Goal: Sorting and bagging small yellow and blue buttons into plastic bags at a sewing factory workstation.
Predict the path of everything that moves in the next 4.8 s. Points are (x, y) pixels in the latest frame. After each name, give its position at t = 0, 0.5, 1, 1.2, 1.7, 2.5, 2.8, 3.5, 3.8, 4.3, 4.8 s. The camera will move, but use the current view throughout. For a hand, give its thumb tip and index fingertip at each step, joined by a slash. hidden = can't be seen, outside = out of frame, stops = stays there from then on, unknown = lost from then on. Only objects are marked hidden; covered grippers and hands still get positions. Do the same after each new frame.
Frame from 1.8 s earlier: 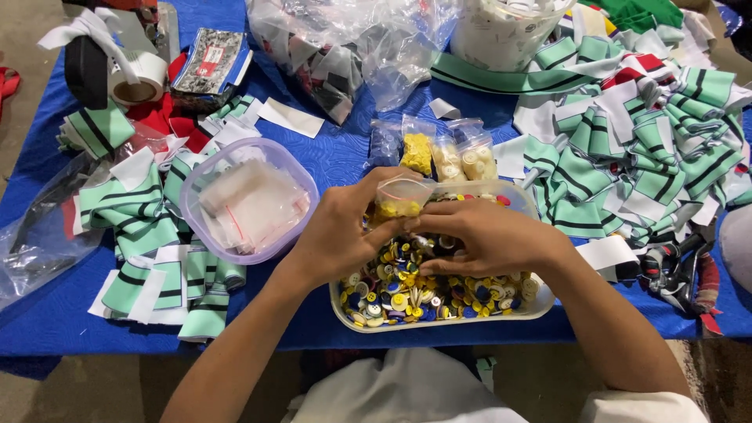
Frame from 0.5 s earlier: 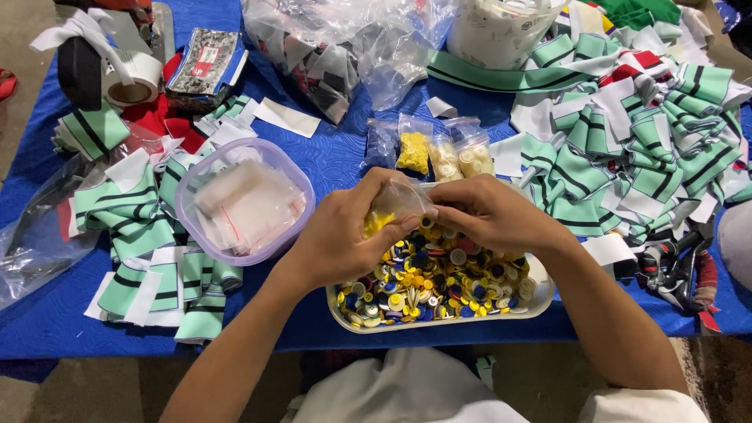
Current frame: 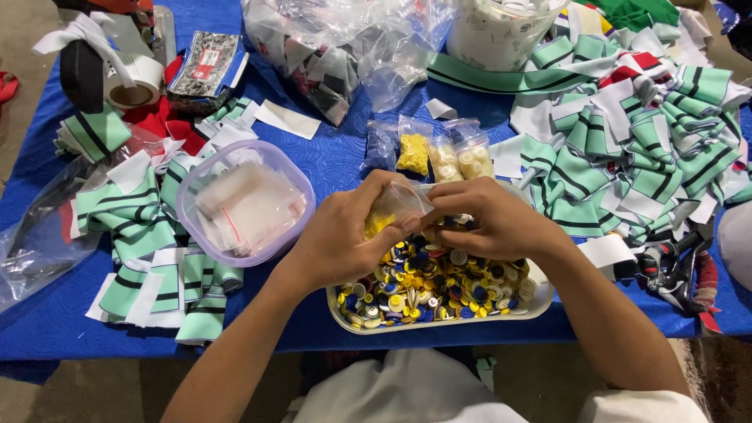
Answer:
left hand: (414, 226)/(412, 192) (412, 225)/(412, 193) (414, 232)/(414, 200) (418, 244)/(419, 209) (412, 225)/(415, 197) (412, 235)/(414, 172) (415, 231)/(411, 161) (413, 230)/(417, 177) (410, 220)/(411, 176) (411, 233)/(410, 190) (414, 225)/(417, 180)
right hand: (427, 232)/(422, 234) (434, 224)/(422, 226) (441, 200)/(429, 196) (438, 208)/(431, 197) (434, 198)/(421, 189) (426, 271)/(404, 234) (430, 250)/(404, 232) (428, 238)/(409, 227) (426, 234)/(412, 224) (429, 235)/(413, 225) (426, 232)/(406, 218)

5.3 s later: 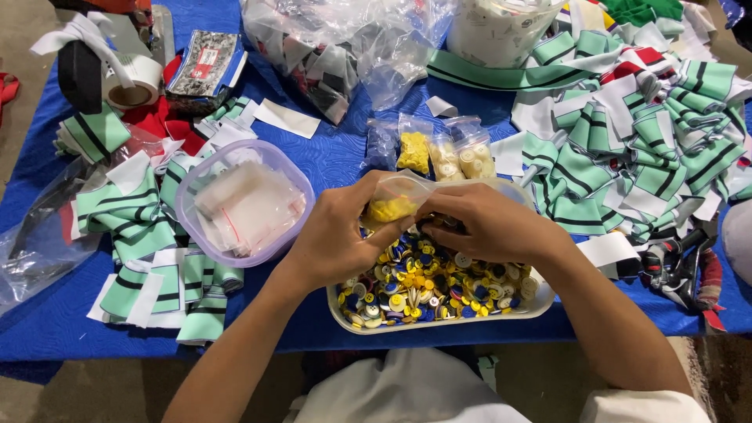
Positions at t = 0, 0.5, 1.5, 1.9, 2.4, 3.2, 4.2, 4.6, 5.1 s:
small zip bag of yellow buttons: (396, 201) (402, 207) (398, 212) (396, 212) (397, 210) (400, 219) (392, 211) stops
left hand: (411, 223)/(412, 188) (412, 235)/(412, 197) (416, 241)/(411, 200) (416, 230)/(412, 206) (413, 226)/(416, 204) (422, 236)/(420, 207) (414, 228)/(417, 203) stops
right hand: (430, 232)/(412, 221) (428, 230)/(414, 220) (439, 214)/(427, 214) (439, 215)/(420, 209) (439, 204)/(418, 202) (443, 192)/(420, 192) (451, 216)/(415, 207) (438, 224)/(406, 210) (437, 224)/(408, 214)

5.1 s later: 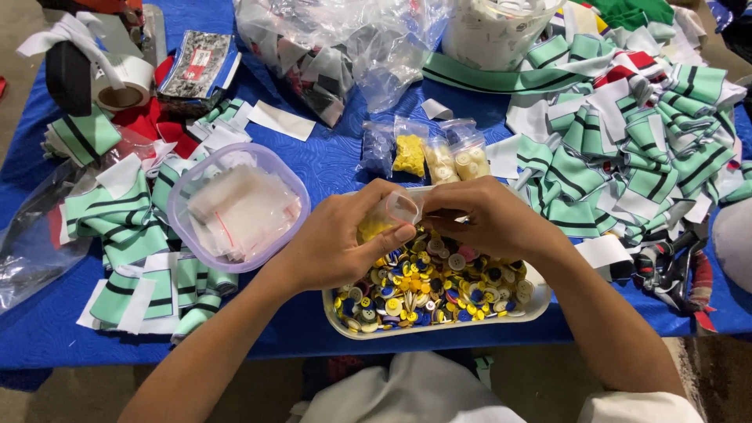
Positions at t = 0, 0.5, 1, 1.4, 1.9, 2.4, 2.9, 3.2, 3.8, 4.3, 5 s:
right hand: (434, 227)/(404, 217) (431, 220)/(404, 208) (432, 218)/(403, 209) (433, 221)/(408, 209) (429, 221)/(410, 211) (430, 224)/(410, 217) (429, 220)/(409, 216) (433, 219)/(417, 220) (431, 223)/(420, 223) (430, 219)/(411, 216) (431, 218)/(423, 215)

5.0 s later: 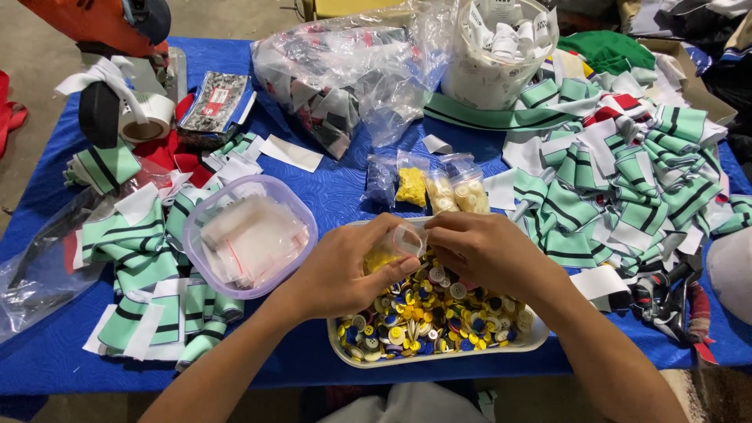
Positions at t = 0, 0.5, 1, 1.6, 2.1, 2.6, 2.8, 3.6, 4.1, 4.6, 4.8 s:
left hand: (416, 265)/(416, 243) (418, 265)/(416, 237) (417, 268)/(418, 237) (418, 270)/(421, 238) (403, 273)/(421, 224) (403, 263)/(416, 214) (411, 276)/(418, 224) (415, 271)/(422, 228) (414, 267)/(418, 225) (401, 258)/(416, 212) (417, 275)/(417, 224)
right hand: (433, 247)/(425, 244) (427, 295)/(411, 271) (430, 282)/(409, 267) (434, 257)/(408, 251) (434, 255)/(414, 250) (428, 256)/(421, 257) (430, 252)/(419, 252) (431, 256)/(414, 257) (438, 243)/(418, 244) (447, 220)/(419, 219) (447, 224)/(420, 216)

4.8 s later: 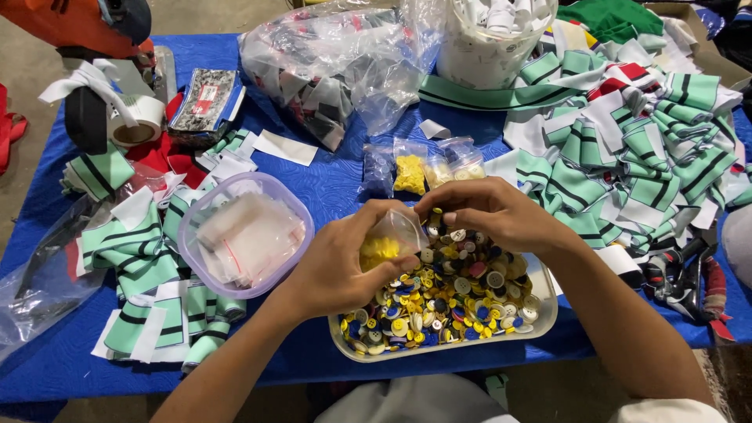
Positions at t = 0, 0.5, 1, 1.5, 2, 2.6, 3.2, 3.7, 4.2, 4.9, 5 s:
small zip bag of yellow buttons: (390, 240) (389, 236) (390, 236) (391, 237) (393, 239) (404, 253) (398, 218) (393, 221) (397, 224) (399, 245) (401, 248)
left hand: (414, 265)/(412, 212) (410, 252)/(413, 217) (410, 254)/(412, 218) (409, 254)/(412, 222) (412, 256)/(414, 223) (416, 273)/(419, 234) (390, 246)/(403, 204) (401, 246)/(400, 208) (395, 249)/(404, 214) (415, 262)/(415, 224) (414, 264)/(414, 231)
right hand: (445, 211)/(416, 204) (444, 213)/(419, 208) (437, 238)/(413, 228) (436, 223)/(413, 221) (437, 246)/(421, 243) (434, 245)/(425, 236) (451, 210)/(434, 212) (437, 229)/(423, 227) (428, 241)/(412, 232) (433, 232)/(422, 227) (435, 227)/(423, 222)

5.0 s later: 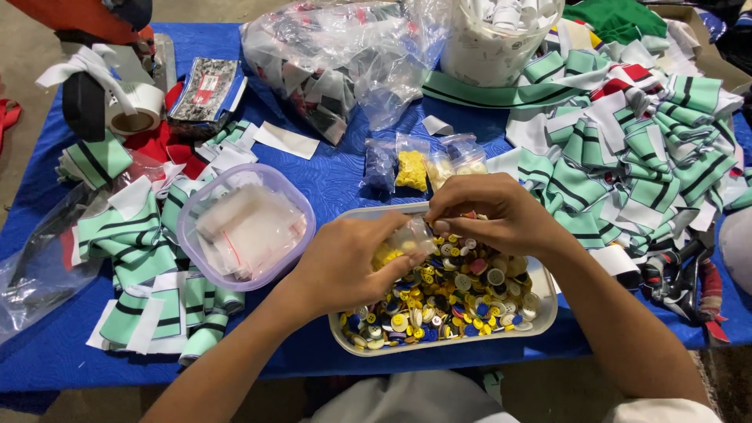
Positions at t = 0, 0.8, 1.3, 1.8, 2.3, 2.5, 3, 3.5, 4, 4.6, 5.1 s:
small zip bag of yellow buttons: (403, 244) (402, 227) (404, 224) (399, 220) (400, 222) (400, 222) (402, 224) (403, 224) (401, 224) (402, 225) (397, 231)
left hand: (417, 261)/(416, 228) (402, 256)/(412, 204) (406, 253)/(413, 206) (406, 243)/(399, 222) (403, 244)/(403, 220) (403, 245)/(405, 218) (403, 247)/(409, 216) (404, 248)/(408, 216) (402, 247)/(406, 217) (402, 247)/(407, 219) (409, 252)/(413, 213)
right hand: (438, 223)/(426, 219) (429, 235)/(419, 234) (428, 273)/(413, 257) (436, 223)/(419, 224) (435, 228)/(414, 223) (436, 215)/(413, 214) (441, 219)/(420, 214) (440, 206)/(422, 207) (439, 236)/(415, 215) (437, 232)/(420, 224) (437, 229)/(424, 229)

